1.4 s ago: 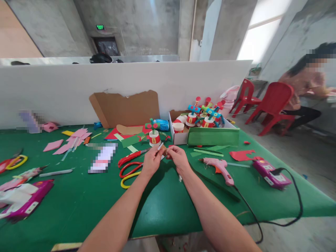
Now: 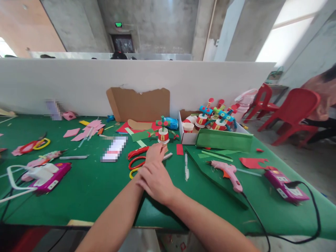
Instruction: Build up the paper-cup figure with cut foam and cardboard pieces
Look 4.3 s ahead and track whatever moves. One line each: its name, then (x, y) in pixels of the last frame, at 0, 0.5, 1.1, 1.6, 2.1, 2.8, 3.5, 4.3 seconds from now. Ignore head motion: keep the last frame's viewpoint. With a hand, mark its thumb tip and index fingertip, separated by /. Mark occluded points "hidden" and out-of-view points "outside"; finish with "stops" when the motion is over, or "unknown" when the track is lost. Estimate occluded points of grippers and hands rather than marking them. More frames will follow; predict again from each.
small curved brown cardboard piece: (162, 148) (163, 148) (160, 142) (164, 142) (164, 141) (161, 138) (155, 135) (154, 136)
left hand: (165, 146)/(164, 149) (166, 145)/(166, 147) (163, 143)/(163, 148) (166, 142)/(162, 150) (166, 140)/(163, 148) (162, 138)/(161, 143) (157, 135)/(157, 137) (155, 135)/(155, 137)
right hand: (134, 184)/(139, 179) (136, 180)/(141, 175) (117, 216)/(121, 196) (176, 144)/(171, 138) (163, 148)/(163, 151) (161, 156)/(164, 158) (172, 149)/(171, 144) (204, 135)/(203, 138)

